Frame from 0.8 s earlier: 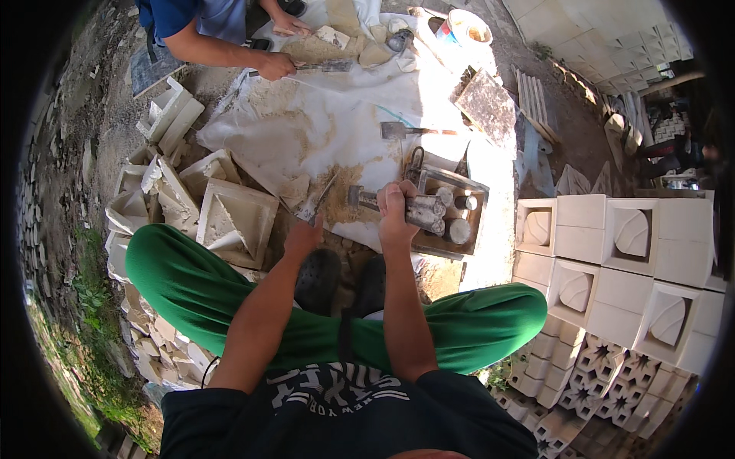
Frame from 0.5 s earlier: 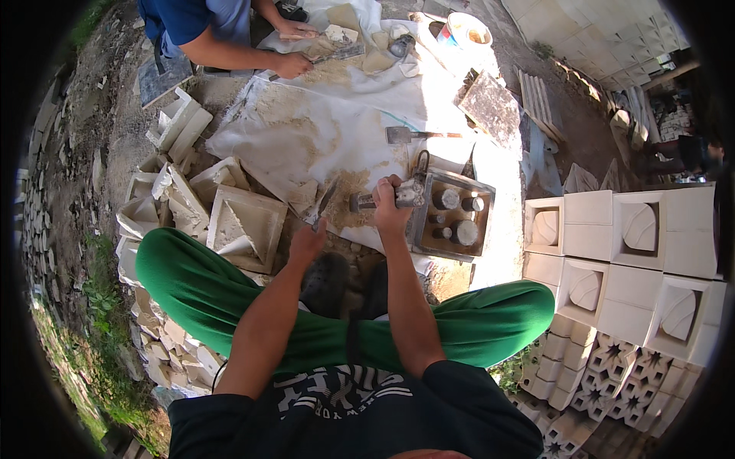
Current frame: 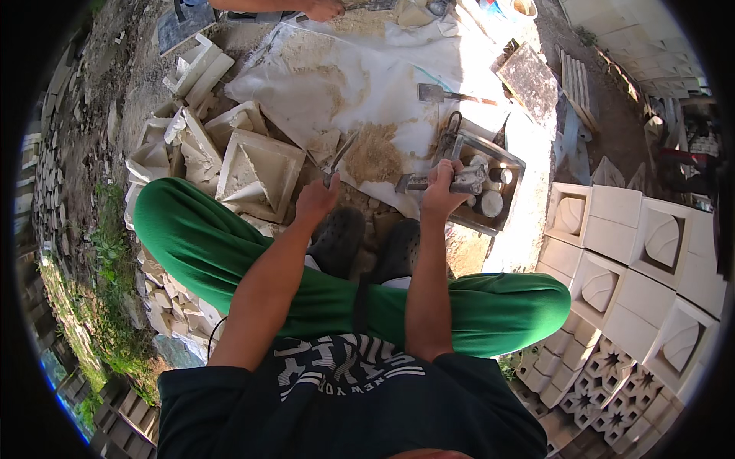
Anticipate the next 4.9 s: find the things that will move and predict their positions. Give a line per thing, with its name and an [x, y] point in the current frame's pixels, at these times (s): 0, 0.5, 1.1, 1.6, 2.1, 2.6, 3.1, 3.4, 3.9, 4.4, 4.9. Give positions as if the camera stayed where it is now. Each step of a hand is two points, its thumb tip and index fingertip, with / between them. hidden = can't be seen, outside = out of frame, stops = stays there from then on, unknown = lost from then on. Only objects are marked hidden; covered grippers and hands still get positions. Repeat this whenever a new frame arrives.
metal trowel with dark handle: [338, 160] [341, 166] [347, 164] [349, 161] [344, 163] [348, 160] [349, 159] [352, 159] [355, 162] [353, 149] [328, 105]
heavy metal tamper bar: [441, 184] [445, 165] [433, 169] [434, 154] [415, 167] [446, 158] [440, 153] [414, 141] [441, 172] [444, 166] [414, 151]
left hand: [338, 177]/[323, 190] [341, 183]/[327, 199] [349, 181]/[336, 198] [350, 180]/[339, 197] [345, 183]/[331, 194] [349, 179]/[336, 196] [351, 179]/[338, 196] [352, 178]/[339, 196] [356, 179]/[341, 197] [354, 167]/[338, 183] [326, 110]/[288, 124]
right hand: [444, 161]/[441, 171] [449, 143]/[451, 163] [428, 149]/[435, 166] [431, 135]/[434, 153] [410, 143]/[414, 163] [446, 139]/[449, 157] [442, 131]/[445, 149] [409, 128]/[412, 137] [446, 153]/[443, 164] [448, 146]/[446, 161] [410, 130]/[417, 144]

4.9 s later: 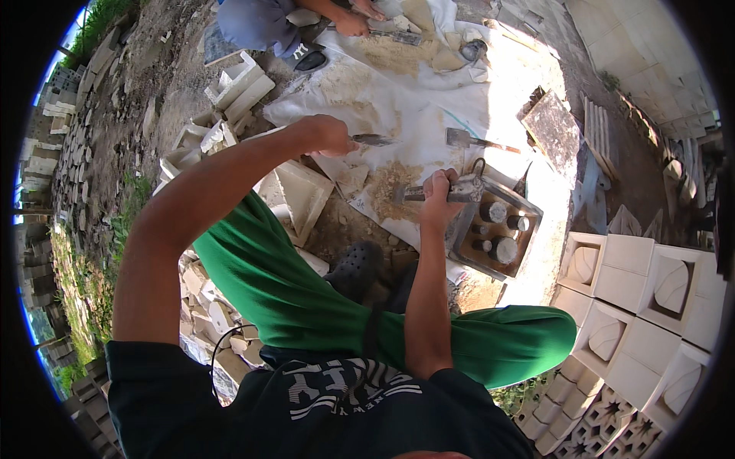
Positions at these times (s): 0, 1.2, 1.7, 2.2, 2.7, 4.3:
metal trowel with dark handle: [362, 140] [348, 191] [348, 193] [343, 193] [339, 159] hidden
heavy metal tamper bar: [438, 193] [441, 176] [449, 179] [419, 168] [452, 173] [377, 149]
left hand: [359, 144]/[322, 152] [348, 219]/[337, 226] [348, 220]/[336, 225] [347, 224]/[338, 232] [340, 193]/[331, 204] [263, 185]/[256, 196]
right hand: [436, 172]/[441, 186] [417, 162]/[418, 174] [422, 165]/[427, 176] [397, 164]/[402, 165] [464, 172]/[462, 169] [358, 117]/[366, 119]

